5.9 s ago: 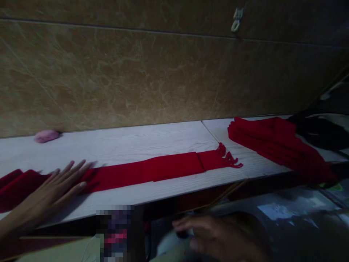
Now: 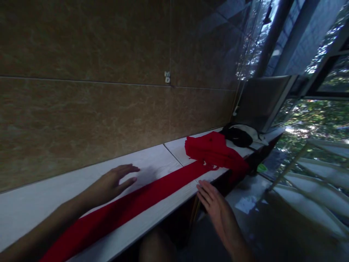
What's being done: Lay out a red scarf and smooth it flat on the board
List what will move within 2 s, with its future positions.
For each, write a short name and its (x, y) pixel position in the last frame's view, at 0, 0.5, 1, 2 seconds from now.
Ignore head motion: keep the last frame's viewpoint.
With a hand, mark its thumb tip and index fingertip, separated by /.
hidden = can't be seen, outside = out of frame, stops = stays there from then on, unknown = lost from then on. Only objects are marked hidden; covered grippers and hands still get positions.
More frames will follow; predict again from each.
red fringed scarf: (123, 210) (182, 181) (192, 172) hidden
left hand: (135, 180)/(137, 172) (192, 168)/(196, 161) (197, 161)/(199, 160) (135, 171)/(132, 164)
right hand: (216, 187)/(204, 182) (221, 185)/(212, 179) unknown

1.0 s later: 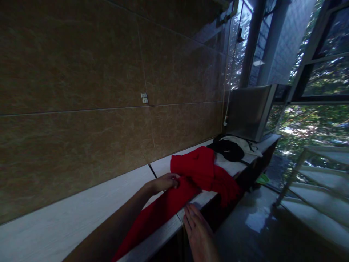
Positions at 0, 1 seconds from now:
left hand: (176, 188)/(179, 187) (88, 216)/(92, 204)

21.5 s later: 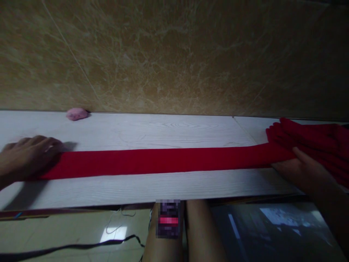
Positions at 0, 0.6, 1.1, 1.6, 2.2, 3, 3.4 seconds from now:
red fringed scarf: (153, 161) (145, 160) stops
right hand: (286, 159)/(263, 163) (257, 147)/(250, 138) (233, 147)/(230, 135) (199, 148)/(194, 134) (182, 161)/(182, 147) stops

